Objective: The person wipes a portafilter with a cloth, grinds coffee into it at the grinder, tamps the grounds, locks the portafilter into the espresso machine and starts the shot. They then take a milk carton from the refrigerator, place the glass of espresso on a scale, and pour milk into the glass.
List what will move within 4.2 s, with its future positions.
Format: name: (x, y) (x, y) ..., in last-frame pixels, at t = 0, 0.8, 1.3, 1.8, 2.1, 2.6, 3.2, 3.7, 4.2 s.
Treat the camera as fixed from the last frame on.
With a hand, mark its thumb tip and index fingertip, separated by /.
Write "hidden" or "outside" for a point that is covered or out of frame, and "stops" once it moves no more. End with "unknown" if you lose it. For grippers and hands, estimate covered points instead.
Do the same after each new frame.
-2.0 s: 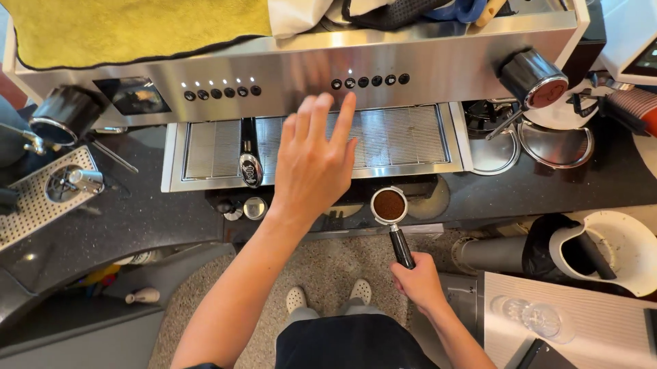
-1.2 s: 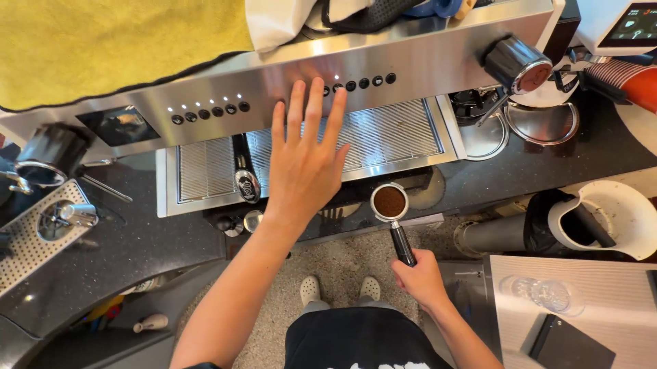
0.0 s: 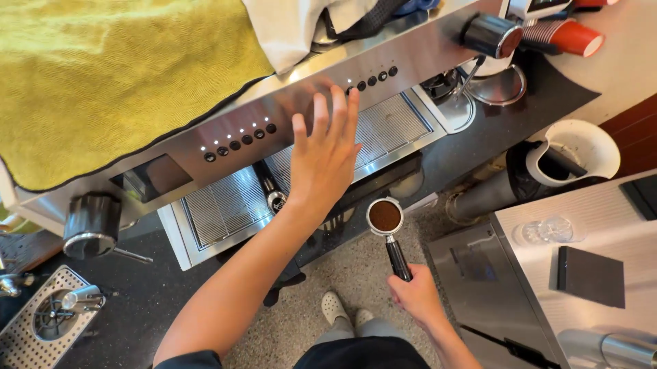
black-handled portafilter with coffee grounds: (389, 234) (337, 297) (302, 301) (295, 294) stops
round silver coffee distributor: (276, 244) (276, 244) (287, 239) (269, 253) (270, 275) (281, 279) stops
left hand: (355, 144)/(349, 91) (243, 286)/(230, 263) (274, 252)/(292, 229) (255, 274)/(274, 242) (259, 293)/(275, 264) (274, 296)/(284, 265) (276, 297)/(285, 266) (269, 292)/(289, 272) (285, 309)/(286, 260)
right hand: (389, 279)/(395, 287) (343, 331)/(351, 340) (303, 332)/(312, 338) (298, 325)/(308, 329) (297, 325)/(306, 331) stops

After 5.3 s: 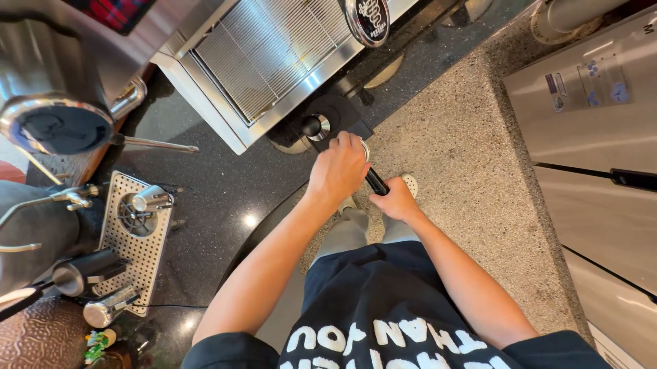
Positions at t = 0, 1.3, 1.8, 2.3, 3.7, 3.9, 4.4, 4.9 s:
round silver coffee distributor: (356, 152) (339, 105) stops
steel tamper with black knob: (315, 127) (354, 148) (355, 147) (357, 146) (361, 152) (360, 150) (340, 135) (321, 129)
left hand: (368, 167)/(348, 148) (350, 168)/(355, 156) (351, 165)/(353, 155) (357, 164)/(359, 156) (348, 172)/(350, 170) (349, 171)/(351, 170) (330, 157)/(341, 147) (311, 144)/(322, 133)

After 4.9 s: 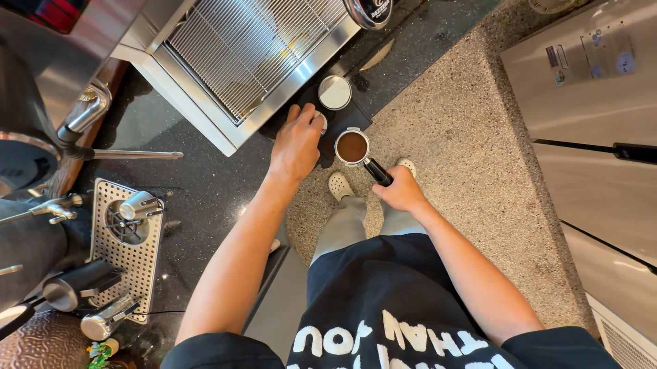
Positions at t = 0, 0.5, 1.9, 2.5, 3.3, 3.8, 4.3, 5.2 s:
black-handled portafilter with coffee grounds: (363, 159) (366, 161) (368, 165) (366, 164) (374, 159) (537, 66) outside outside
steel tamper with black knob: (316, 123) (348, 147) (357, 148) (357, 146) (316, 124) (310, 132) stops
left hand: (306, 139)/(317, 127) (342, 168)/(349, 152) (346, 167)/(356, 159) (348, 164)/(355, 154) (324, 141)/(306, 100) (558, 51)/(532, 64) outside (541, 33)/(567, 2)
right hand: (376, 187)/(385, 189) (376, 188)/(387, 190) (375, 190)/(384, 192) (375, 189)/(381, 189) (392, 188)/(404, 187) (521, 127)/(533, 135) outside/(590, 3) outside

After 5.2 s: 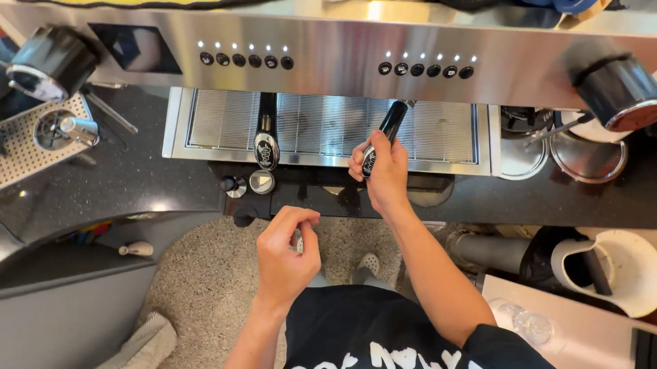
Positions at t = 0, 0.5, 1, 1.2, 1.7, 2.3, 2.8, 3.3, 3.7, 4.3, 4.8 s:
black-handled portafilter with coffee grounds: (390, 125) (365, 117) (369, 112) (373, 114) (366, 118) (355, 107) (402, 115) (408, 130) stops
clear drinking glass: (533, 326) (533, 326) (533, 326) (533, 326) (533, 326) (533, 326) (533, 326) (533, 326) (533, 326) (404, 232) (364, 135)
left hand: (306, 222)/(315, 216) (302, 196)/(310, 190) (311, 197)/(319, 193) (319, 203)/(327, 199) (327, 215)/(334, 211) (319, 220)/(327, 216) (415, 164)/(430, 98) (436, 147)/(437, 77) (465, 263)/(470, 248) (412, 242)/(409, 196) (378, 139)/(359, 107)
right hand: (376, 132)/(372, 145) (352, 119)/(346, 130) (363, 104)/(357, 114) (366, 104)/(359, 113) (344, 124)/(338, 133) (344, 97)/(338, 109) (396, 134)/(389, 142) (459, 256)/(461, 247) (517, 326)/(585, 338) (408, 239)/(425, 189) (386, 242)/(385, 234)

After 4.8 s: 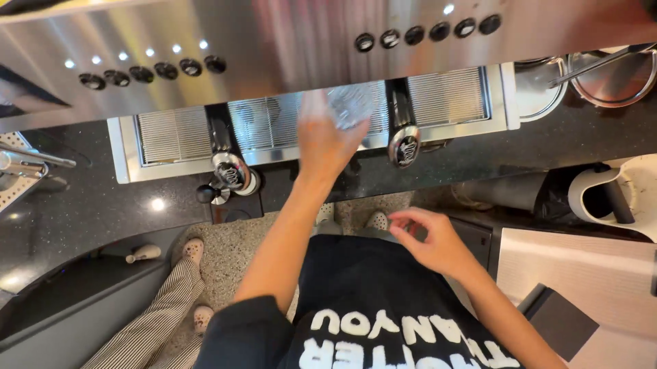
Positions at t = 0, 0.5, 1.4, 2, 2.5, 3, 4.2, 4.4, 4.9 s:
clear drinking glass: (349, 107) (370, 91) (368, 84) (369, 86) (372, 88) (368, 95) (383, 84) stops
left hand: (367, 118)/(336, 83) (400, 84)/(380, 73) (403, 78)/(385, 60) (398, 79)/(381, 60) (404, 83)/(375, 61) (391, 96)/(373, 81) (374, 124)/(345, 95) (375, 199)/(373, 197) (502, 313)/(526, 285)
right hand: (394, 230)/(392, 220) (388, 243)/(386, 231) (423, 148)/(428, 108) (415, 144)/(403, 123) (417, 144)/(407, 122) (415, 145)/(405, 124) (421, 156)/(408, 144) (435, 184)/(412, 176) (511, 289)/(506, 259)

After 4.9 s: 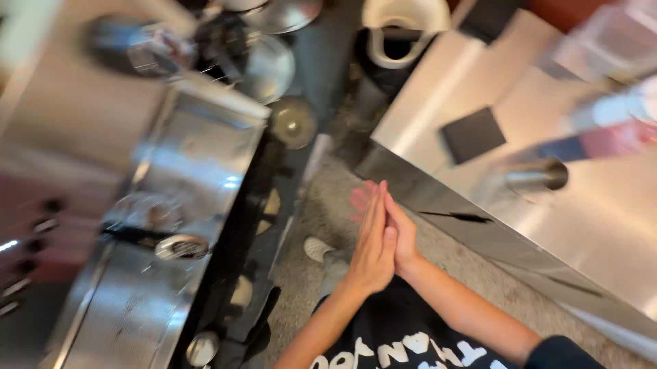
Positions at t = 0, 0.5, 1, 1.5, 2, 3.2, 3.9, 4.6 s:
square black coffee scale: (472, 135) (472, 135) (472, 135) (482, 132) (498, 150) (509, 163) stops
small steel pitcher with handle: (541, 176) (541, 176) (541, 176) (561, 202) (603, 227) (489, 238) (450, 228) outside
left hand: (392, 228)/(385, 192) (486, 249)/(503, 244) (502, 202)/(489, 207) (491, 162)/(490, 105) (515, 176)/(500, 119) (459, 284)/(448, 278) (408, 262)/(401, 257) outside
right hand: (390, 198)/(373, 181) (524, 284)/(500, 250) (547, 201)/(548, 197) (556, 224)/(550, 235) (595, 252)/(572, 253) (521, 260)/(514, 269) (471, 256)/(465, 257) outside

